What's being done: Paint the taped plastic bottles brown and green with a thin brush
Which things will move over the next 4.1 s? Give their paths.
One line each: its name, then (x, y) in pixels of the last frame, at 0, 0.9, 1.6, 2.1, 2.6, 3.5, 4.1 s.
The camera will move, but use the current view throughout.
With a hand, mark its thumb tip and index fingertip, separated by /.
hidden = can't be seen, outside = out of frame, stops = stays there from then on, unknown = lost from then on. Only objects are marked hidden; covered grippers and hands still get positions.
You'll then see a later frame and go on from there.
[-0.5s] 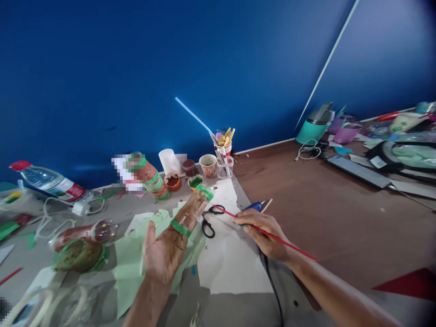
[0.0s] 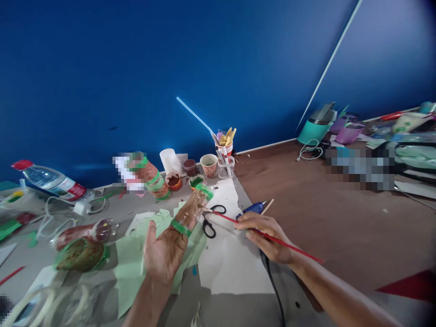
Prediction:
clear plastic bottle with two green tape bands: (191, 211) (217, 227) (219, 227) (199, 214) stops
thin red paintbrush: (264, 234) (269, 220) (266, 215) (278, 205) (253, 232) (251, 242) (251, 225)
left hand: (154, 218)/(184, 206) (178, 221)/(205, 226) (180, 247)/(210, 229) (152, 226)/(190, 212) (156, 220)/(189, 209) (156, 217)/(190, 205) (155, 220)/(194, 208)
right hand: (248, 231)/(236, 228) (251, 214)/(244, 197) (252, 208)/(244, 197) (274, 202)/(260, 195) (249, 233)/(233, 230) (241, 246)/(225, 238) (241, 221)/(230, 221)

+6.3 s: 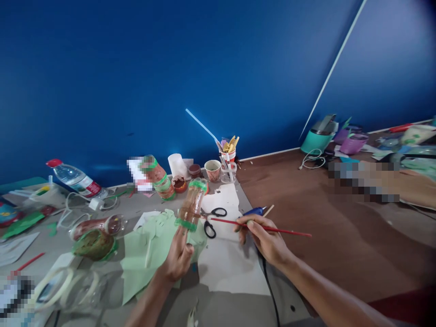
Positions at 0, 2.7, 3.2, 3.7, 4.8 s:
thin red paintbrush: (258, 226) (263, 213) (255, 214) (258, 214) (251, 228)
left hand: (190, 241)/(194, 220) (200, 251)/(198, 220) (194, 246)/(196, 222) unknown
right hand: (247, 222)/(236, 224) (255, 210)/(245, 207) (250, 210)/(241, 209) (250, 212)/(240, 211) (241, 227)/(231, 221)

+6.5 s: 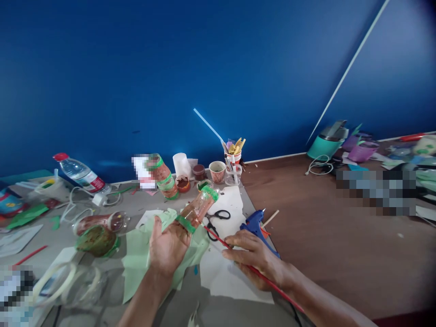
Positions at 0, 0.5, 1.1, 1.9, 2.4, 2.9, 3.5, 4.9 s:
thin red paintbrush: (251, 267) (247, 255) (252, 256) (255, 254) (252, 255) (255, 249) (255, 258) (263, 222)
right hand: (238, 260)/(223, 256) (239, 253)/(224, 244) (243, 257)/(228, 250) (244, 257)/(227, 249) (244, 259)/(227, 251) (245, 248)/(230, 241) (243, 255)/(228, 247) (255, 220)/(246, 217)

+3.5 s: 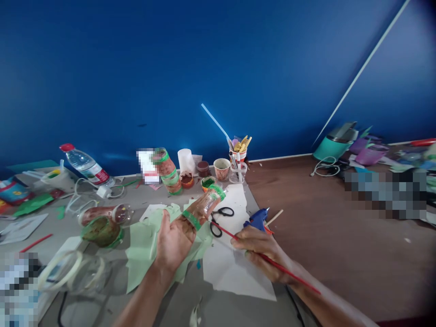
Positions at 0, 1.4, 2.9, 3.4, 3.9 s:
clear plastic bottle with two green tape bands: (204, 206) (205, 207) (195, 205) (192, 204) (190, 205)
thin red paintbrush: (260, 254) (269, 220) (265, 200) (206, 160) (203, 159)
left hand: (170, 206)/(201, 199) (166, 206)/(201, 201) (168, 207)/(191, 200) stops
right hand: (248, 251)/(233, 242) (261, 217)/(251, 214) (257, 198)/(250, 194) (195, 166)/(195, 170) (190, 162)/(191, 165)

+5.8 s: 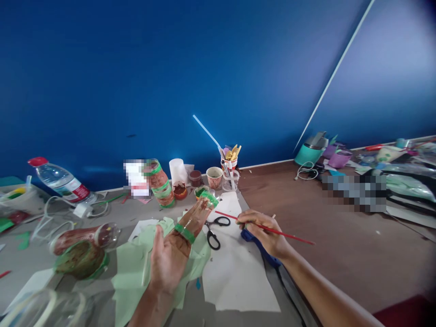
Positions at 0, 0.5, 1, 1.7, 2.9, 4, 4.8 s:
left hand: (163, 220)/(192, 211) (162, 221)/(190, 212) (158, 222)/(184, 213) (182, 198)/(198, 189) (158, 222)/(184, 211) (190, 242)/(189, 217) (204, 253)/(202, 229)

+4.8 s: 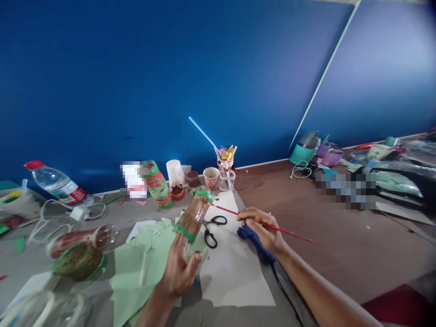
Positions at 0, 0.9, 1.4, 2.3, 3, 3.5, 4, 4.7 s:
thin red paintbrush: (258, 221) (251, 226) (251, 226) (253, 221) (250, 228) (250, 234) (251, 233) (248, 234)
left hand: (201, 251)/(198, 228) (202, 252)/(199, 221) (202, 251)/(198, 221) (201, 250)/(199, 223) (203, 249)/(198, 222) (201, 248)/(198, 223) (199, 246)/(196, 219) unknown
right hand: (247, 219)/(239, 220) (242, 226)/(232, 225) (241, 226)/(232, 225) (243, 221)/(235, 219) (241, 227)/(231, 226) (238, 234)/(228, 232) (241, 236)/(228, 230) (237, 235)/(225, 231)

